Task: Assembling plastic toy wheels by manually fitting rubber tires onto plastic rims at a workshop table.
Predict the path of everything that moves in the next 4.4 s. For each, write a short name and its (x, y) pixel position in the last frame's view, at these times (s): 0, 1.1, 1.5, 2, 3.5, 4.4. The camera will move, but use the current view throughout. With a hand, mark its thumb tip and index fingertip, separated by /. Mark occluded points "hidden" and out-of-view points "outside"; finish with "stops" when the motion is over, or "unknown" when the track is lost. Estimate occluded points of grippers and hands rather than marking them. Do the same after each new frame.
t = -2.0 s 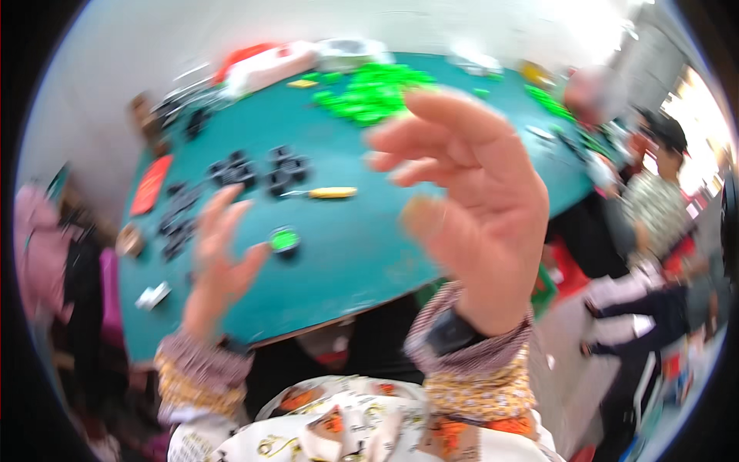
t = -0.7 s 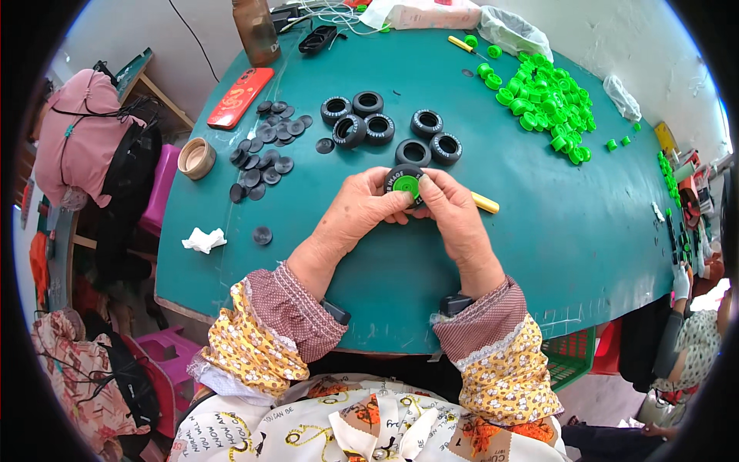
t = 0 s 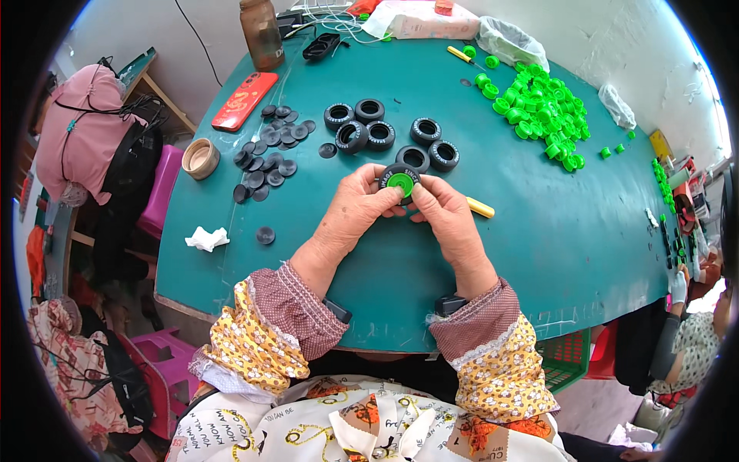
black toy wheel with green rim: (400, 184) (407, 189) (408, 189) (398, 194) (326, 189) (352, 193)
yellow-handled screwdriver: (472, 204) (472, 204) (472, 204) (472, 204) (451, 203) (386, 214)
left hand: (402, 189)/(402, 179) (399, 184)/(405, 180) (401, 187)/(410, 186) (393, 194)/(400, 183) (326, 169)/(339, 169) (373, 204)/(371, 184)
right hand: (415, 187)/(406, 181) (404, 199)/(407, 176) (414, 202)/(413, 184) (406, 197)/(398, 193) (450, 204)/(454, 189) (385, 225)/(380, 201)

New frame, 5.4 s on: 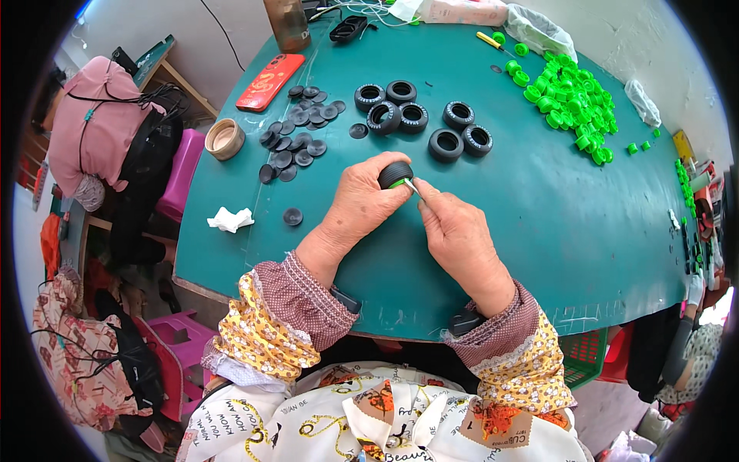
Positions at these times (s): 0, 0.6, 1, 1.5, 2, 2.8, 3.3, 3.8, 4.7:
black toy wheel with green rim: (396, 176) (404, 188) (404, 191) (402, 185) (412, 188) (404, 188) (419, 186) (417, 177) (414, 184)
left hand: (411, 188)/(409, 167) (399, 194)/(411, 167) (406, 198)/(407, 177) (416, 196)/(415, 166) (423, 196)/(424, 169) (416, 202)/(418, 176) (422, 199)/(425, 178) (425, 189)/(426, 160) (423, 195)/(421, 180)
right hand: (424, 207)/(421, 182) (422, 209)/(413, 195) (425, 205)/(424, 199) (421, 202)/(415, 178) (430, 196)/(424, 176) (424, 198)/(421, 178) (436, 197)/(433, 178) (436, 185)/(430, 168) (434, 202)/(432, 178)

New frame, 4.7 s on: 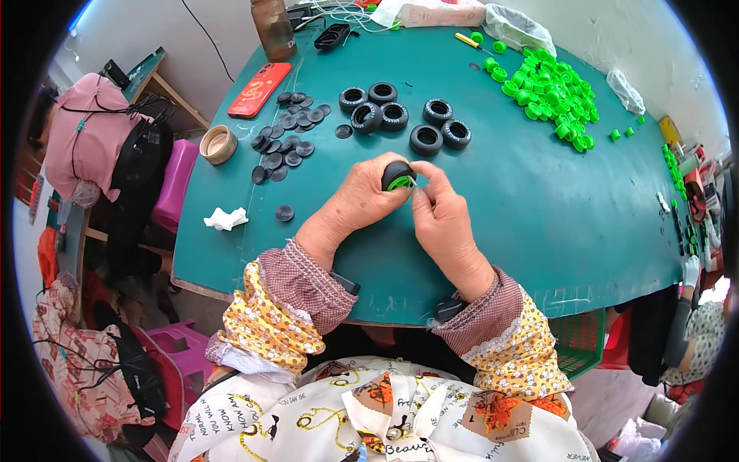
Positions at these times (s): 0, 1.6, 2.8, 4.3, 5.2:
black toy wheel with green rim: (398, 177) (357, 150) (408, 165) (406, 179) (408, 168)
yellow-handled screwdriver: (416, 187) (438, 185) (498, 172) stops
left hand: (407, 187)/(405, 173) (349, 128)/(369, 141) (419, 170)/(415, 144) (412, 179)/(419, 170) (410, 171)/(420, 164)
right hand: (418, 192)/(415, 170) (448, 191)/(441, 178) (418, 152)/(415, 149) (389, 197)/(403, 152) (394, 188)/(410, 147)

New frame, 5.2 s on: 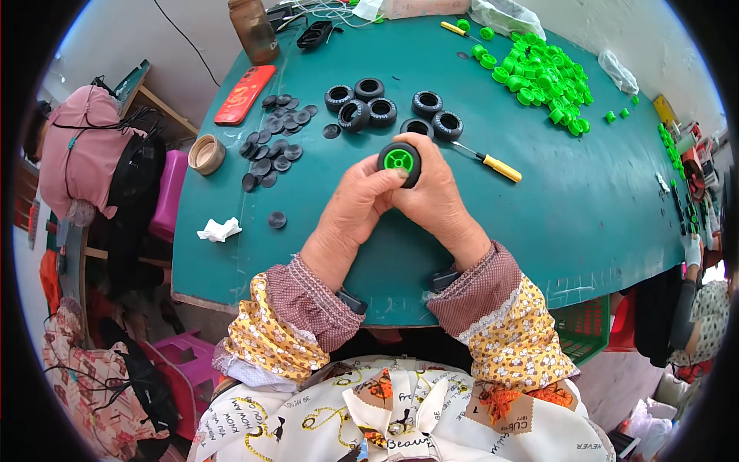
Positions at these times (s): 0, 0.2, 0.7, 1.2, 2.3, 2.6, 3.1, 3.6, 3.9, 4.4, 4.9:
black toy wheel with green rim: (400, 164) (408, 163) (412, 161) (396, 160) (416, 155) (395, 144) (414, 158) (396, 144) (403, 150) (413, 161) (400, 152)
left hand: (401, 168)/(411, 159) (404, 169)/(413, 160) (386, 154)/(404, 161) (402, 158)/(400, 137) (422, 159)/(418, 136) (394, 141)/(399, 135) (427, 163)/(422, 149) (398, 144)/(401, 138) (418, 154)/(420, 149) (427, 172)/(418, 159) (398, 143)/(408, 143)
right hand: (387, 185)/(400, 142) (388, 182)/(408, 143) (389, 173)/(417, 142) (419, 139)/(395, 144) (437, 133)/(413, 140) (421, 141)/(408, 142) (438, 136)/(411, 145) (429, 136)/(408, 138) (424, 138)/(406, 141) (429, 134)/(412, 146) (431, 132)/(411, 142)

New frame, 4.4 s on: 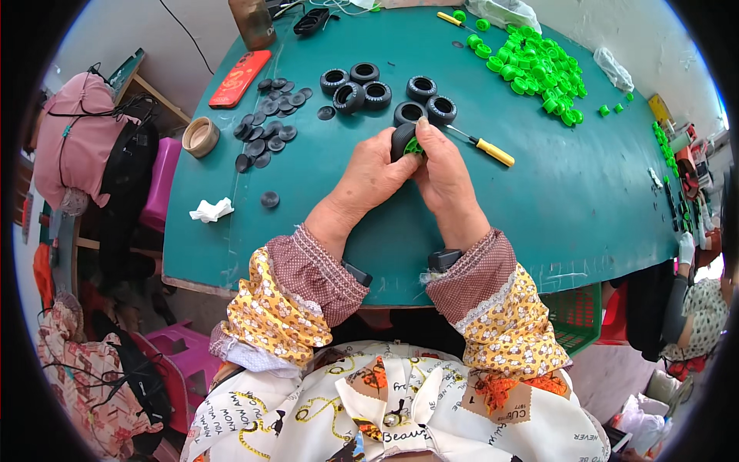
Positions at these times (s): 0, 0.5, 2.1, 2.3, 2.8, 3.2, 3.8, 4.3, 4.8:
black toy wheel with green rim: (406, 143) (394, 133) (397, 151) (406, 155) (387, 160) (380, 162) (381, 152) (389, 148) (399, 153)
left hand: (420, 154)/(411, 142) (392, 124)/(402, 125) (412, 147)/(418, 149) (399, 126)/(424, 149) (374, 120)/(404, 134) (370, 128)/(388, 141) (388, 151)/(396, 138) (393, 146)/(393, 125) (409, 161)/(406, 137)
right hand: (423, 116)/(406, 128) (425, 114)/(405, 124) (389, 172)/(402, 129) (392, 182)/(411, 135) (392, 185)/(389, 139) (378, 187)/(385, 132) (388, 175)/(394, 137) (417, 131)/(388, 138) (422, 136)/(397, 142)

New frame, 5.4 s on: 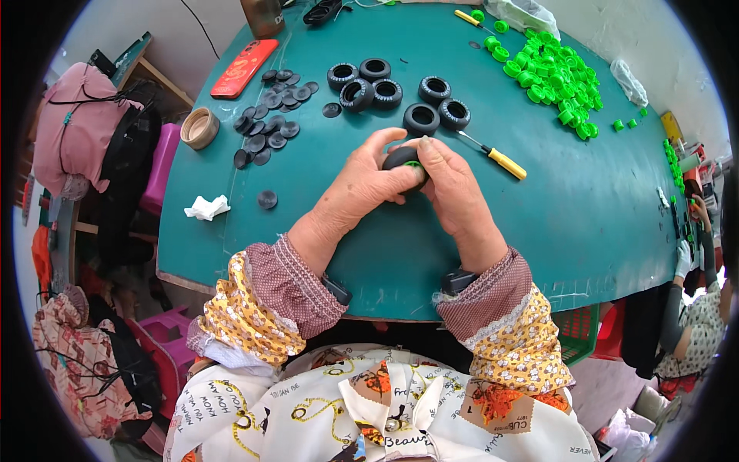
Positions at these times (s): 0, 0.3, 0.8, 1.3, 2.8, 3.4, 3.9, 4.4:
black toy wheel with green rim: (405, 164) (402, 153) (411, 160) (404, 157) (402, 172) (441, 144) (473, 221) (458, 236)
left hand: (423, 174)/(411, 141) (411, 154)/(408, 153) (423, 167)/(424, 164) (421, 164)/(422, 169) (387, 134)/(411, 145) (392, 131)/(422, 162) (431, 197)/(433, 172) (456, 253)/(471, 203)
right hand: (423, 140)/(402, 150) (431, 136)/(412, 140) (432, 138)/(407, 145) (419, 145)/(407, 138) (395, 198)/(404, 144) (437, 144)/(426, 135) (502, 200)/(449, 230) (649, 289)/(671, 280)

